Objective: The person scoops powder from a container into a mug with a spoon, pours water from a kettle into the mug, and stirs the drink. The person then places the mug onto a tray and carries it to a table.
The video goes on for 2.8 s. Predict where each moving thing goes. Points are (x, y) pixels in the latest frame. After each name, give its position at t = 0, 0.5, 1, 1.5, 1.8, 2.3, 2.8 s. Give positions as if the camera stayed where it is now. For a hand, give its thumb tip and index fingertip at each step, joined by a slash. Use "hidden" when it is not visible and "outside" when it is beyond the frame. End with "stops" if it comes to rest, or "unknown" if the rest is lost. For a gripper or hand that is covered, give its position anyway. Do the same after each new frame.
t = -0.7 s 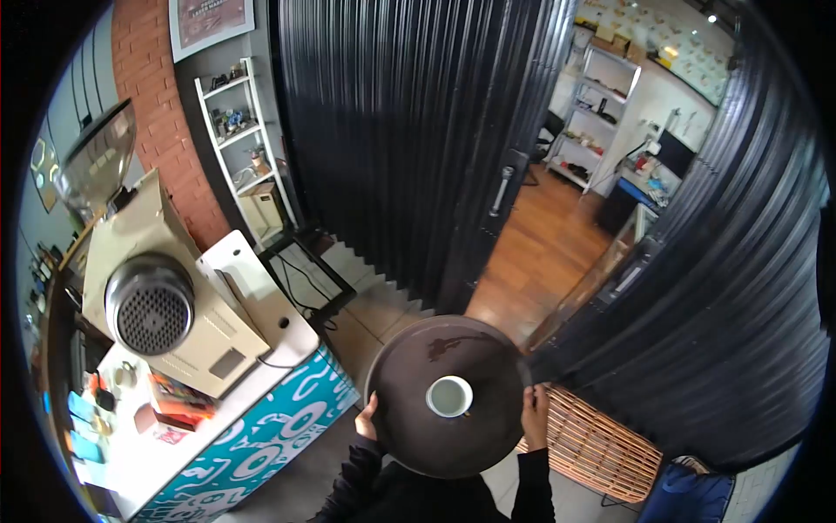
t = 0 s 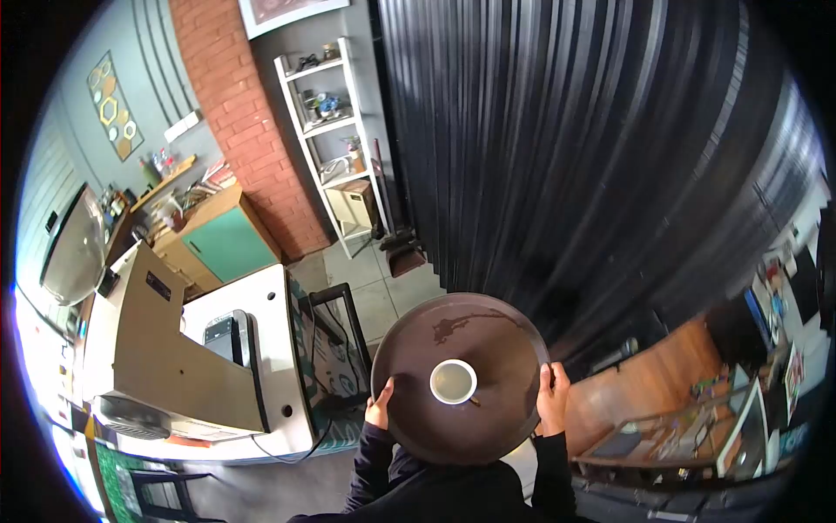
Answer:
round dark brown tray: (461, 379) (423, 266) (371, 216) (328, 195) (303, 193) (243, 206) (211, 220)
mug with white interior: (453, 383) (413, 266) (367, 218) (324, 197) (300, 196) (242, 206) (208, 221)
left hand: (387, 387)/(392, 380) (366, 281)/(370, 284) (328, 253)/(332, 251) (305, 243)/(303, 242) (286, 234)/(281, 232) (219, 233)/(226, 236) (193, 240)/(201, 251)
right hand: (545, 365)/(545, 375) (486, 246)/(492, 256) (413, 176)/(421, 184) (350, 150)/(358, 154) (321, 156)/(329, 158) (263, 176)/(267, 177) (226, 193)/(229, 194)

